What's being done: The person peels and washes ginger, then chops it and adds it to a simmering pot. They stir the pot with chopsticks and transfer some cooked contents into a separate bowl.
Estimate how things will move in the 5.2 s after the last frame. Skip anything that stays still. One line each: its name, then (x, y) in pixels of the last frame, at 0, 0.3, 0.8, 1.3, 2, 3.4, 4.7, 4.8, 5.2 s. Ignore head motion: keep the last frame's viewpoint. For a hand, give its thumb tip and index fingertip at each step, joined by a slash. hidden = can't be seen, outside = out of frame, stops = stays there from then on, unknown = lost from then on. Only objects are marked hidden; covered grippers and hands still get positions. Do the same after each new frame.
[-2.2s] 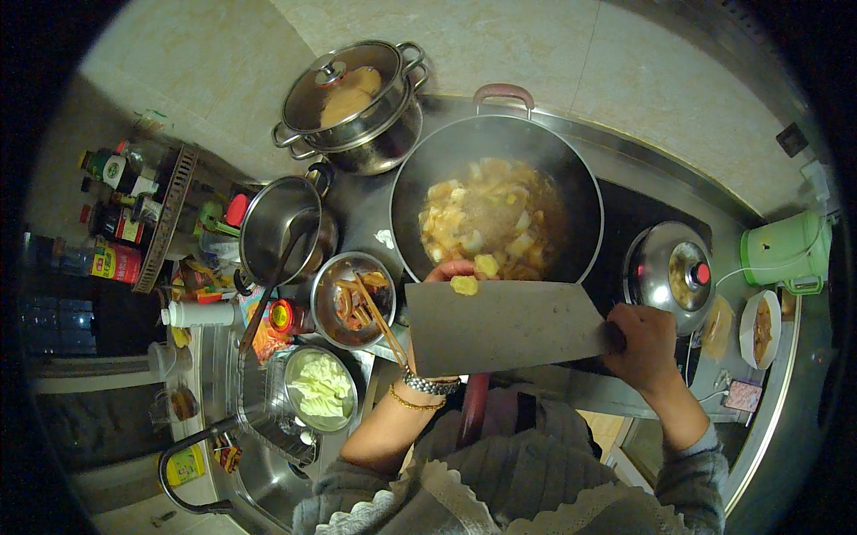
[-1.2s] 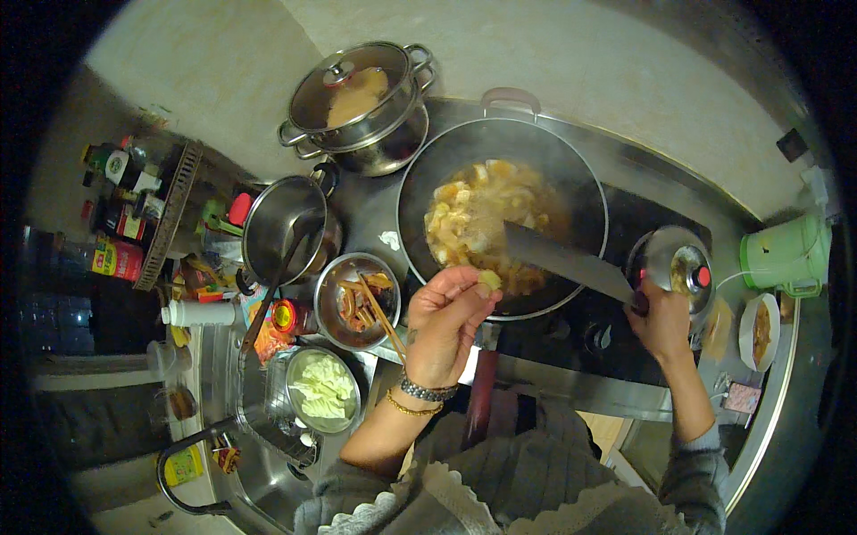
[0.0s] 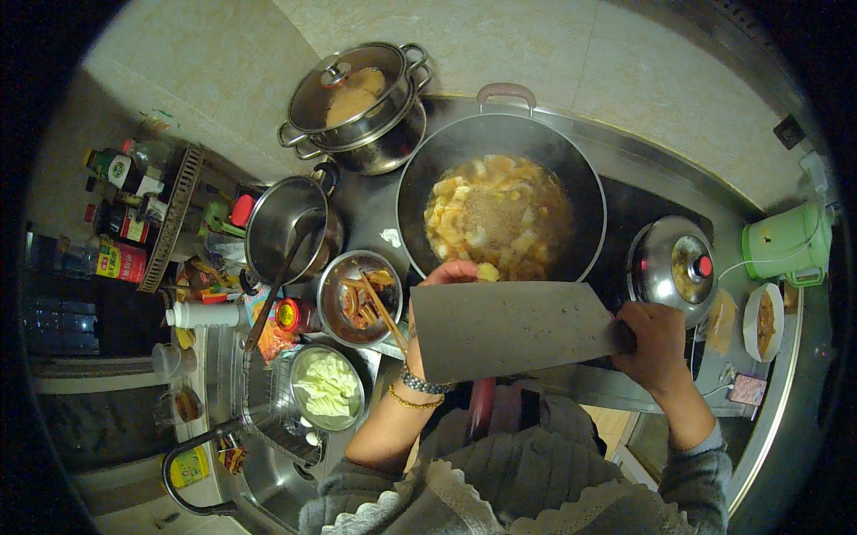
steel cleaver with dark red handle: (509, 329) (512, 333) (516, 327) (512, 314) (535, 306) (424, 368) (269, 488) (268, 489) (276, 481)
peeled ginger piece: (487, 273) (491, 278) (493, 274) (487, 263) (503, 264) hidden hidden hidden hidden
left hand: (454, 289)/(472, 271) (462, 290)/(482, 274) (469, 285)/(473, 264) (470, 283)/(465, 260) (465, 268)/(477, 259) (331, 409)/(331, 399) (270, 474)/(263, 469) (277, 487)/(275, 484) (268, 480)/(281, 480)
right hand: (613, 351)/(622, 323) (613, 354)/(619, 323) (611, 345)/(616, 315) (607, 333)/(610, 311) (616, 332)/(622, 312) (505, 435)/(501, 434) (288, 486)/(291, 488) (285, 490)/(289, 492) (260, 478)/(271, 476)

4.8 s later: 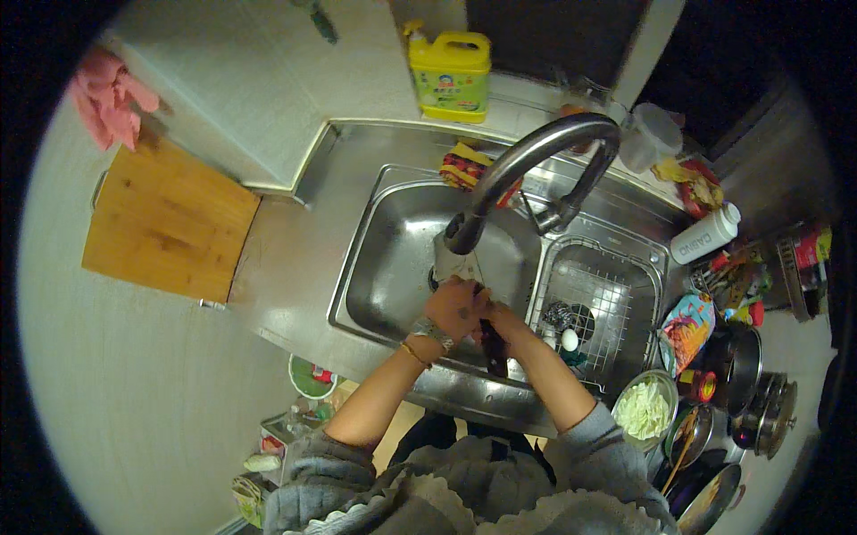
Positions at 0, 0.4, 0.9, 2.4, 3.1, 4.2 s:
steel cleaver with dark red handle: (461, 267) (463, 269) (466, 275) (505, 309) (507, 317) (463, 288)
left hand: (485, 301)/(476, 285) (466, 257)/(462, 275) (471, 277)/(471, 292) (457, 362)/(469, 328) (377, 249)/(358, 217) (276, 274)/(256, 255)
right hand: (474, 308)/(473, 318) (490, 263)/(488, 278) (543, 179)/(539, 179) (488, 359)/(520, 329) (473, 370)/(494, 336) (481, 340)/(471, 327)

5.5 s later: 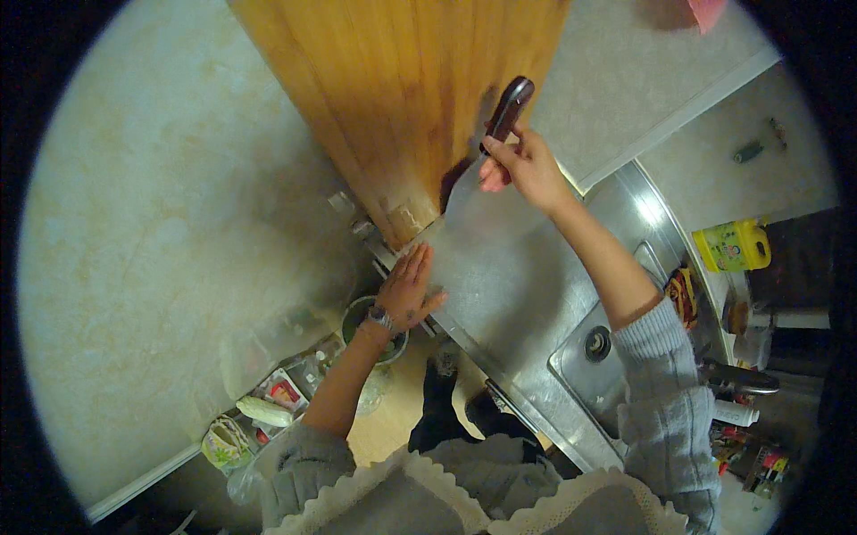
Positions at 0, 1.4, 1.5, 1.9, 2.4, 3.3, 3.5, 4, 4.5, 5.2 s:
steel cleaver with dark red handle: (479, 203) (489, 172) stops
left hand: (445, 295)/(429, 250) (599, 458)/(615, 423) (615, 418)/(614, 388) (656, 336)/(662, 342) (660, 335)/(671, 341) (659, 354)/(663, 360) (729, 328)/(725, 307) (633, 339)/(632, 333) (653, 356)/(648, 355) (671, 261)/(684, 189)
right hand: (486, 142)/(488, 129) (642, 455)/(642, 446) (654, 436)/(653, 428) (693, 338)/(698, 330) (651, 344)/(657, 328) (638, 347)/(623, 336) (694, 324)/(691, 300) (642, 343)/(647, 330) (638, 366)/(635, 354) (628, 365)/(631, 351)

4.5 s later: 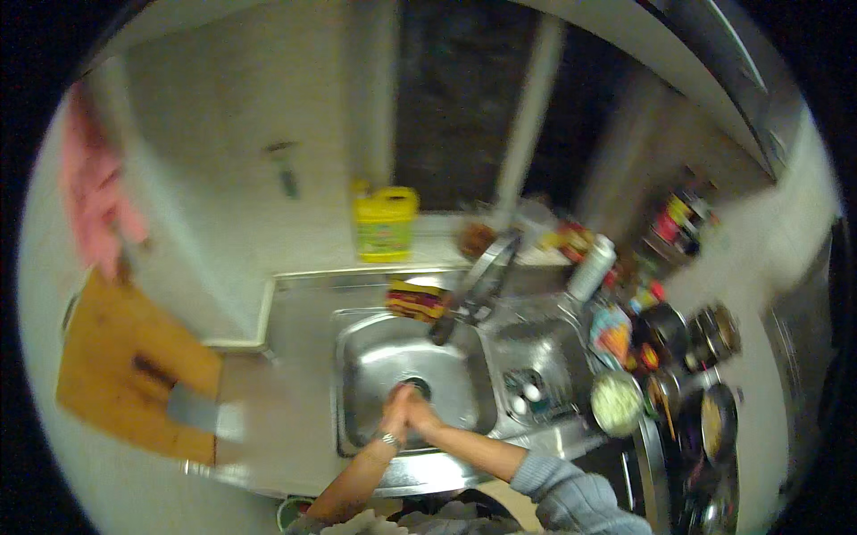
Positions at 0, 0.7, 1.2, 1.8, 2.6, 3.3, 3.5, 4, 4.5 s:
pink towel: (96, 194) (96, 194) (103, 155) (297, 435) (421, 471) (449, 403) (440, 391) (389, 401) (335, 387)
left hand: (404, 381)/(412, 381) (274, 356)/(243, 310) (91, 84)/(92, 78) (281, 427)/(298, 416) (469, 438)/(478, 411) (465, 405)/(468, 394) (460, 407)/(459, 391) (415, 403)/(393, 359) (397, 383)/(406, 345)
right hand: (393, 404)/(391, 397) (416, 399)/(415, 385) (369, 423)/(368, 419) (312, 413)/(301, 398) (442, 418)/(430, 396) (468, 398)/(458, 377) (464, 388)/(454, 359) (404, 400)/(404, 366) (397, 401)/(392, 384)

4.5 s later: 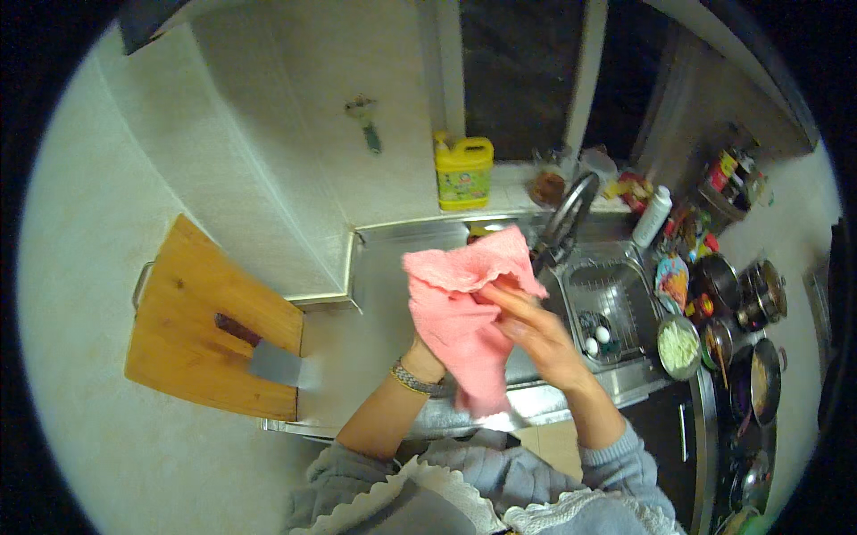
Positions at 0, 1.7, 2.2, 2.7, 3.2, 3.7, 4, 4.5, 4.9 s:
pink towel: (469, 305) (212, 228) (376, 388) hidden hidden hidden hidden hidden hidden
pair of wooden chopsticks: (723, 364) (723, 364) (723, 364) (723, 364) (737, 381) (778, 425) (769, 413) (767, 418) (763, 419)
left hand: (509, 308)/(515, 274) (231, 232)/(209, 207) (649, 515)/(662, 494) (711, 410)/(701, 417) (726, 403)/(724, 411) (740, 431)/(737, 422) (731, 442)/(728, 428) stops
right hand: (503, 329)/(496, 315) (498, 466)/(508, 456) (624, 512)/(628, 501) (703, 499)/(703, 497) (743, 411)/(748, 400) (771, 419)/(770, 421) (770, 412)/(768, 412) (763, 420)/(761, 419) (755, 421)/(756, 418)

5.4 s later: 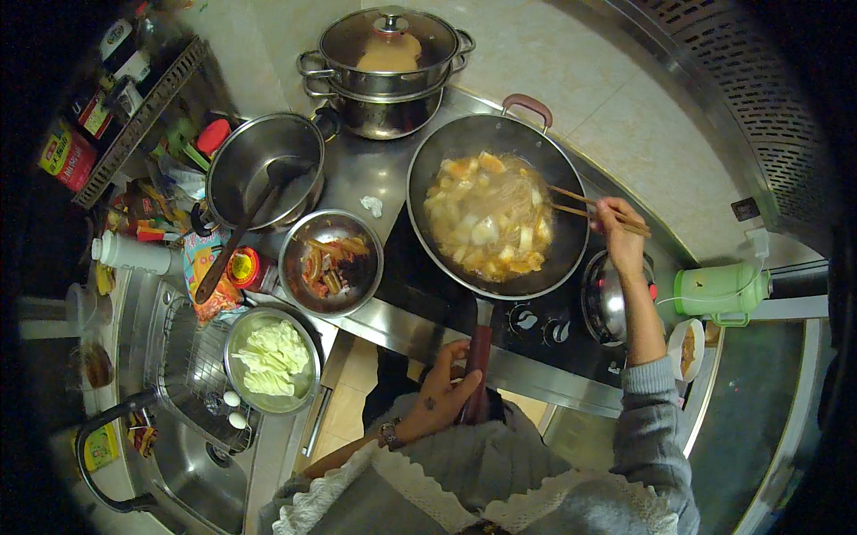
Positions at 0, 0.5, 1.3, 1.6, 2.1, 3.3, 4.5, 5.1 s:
pair of wooden chopsticks: (597, 211) (546, 252) (535, 212) (559, 206) (526, 220) (541, 187) (593, 197) (549, 191)
right hand: (600, 205)/(595, 206) (540, 240)/(533, 240) (533, 208)/(527, 203) (573, 204)/(566, 198) (537, 205)/(530, 212) (541, 174)/(537, 182) (596, 188)/(592, 195) (561, 181)/(555, 183)

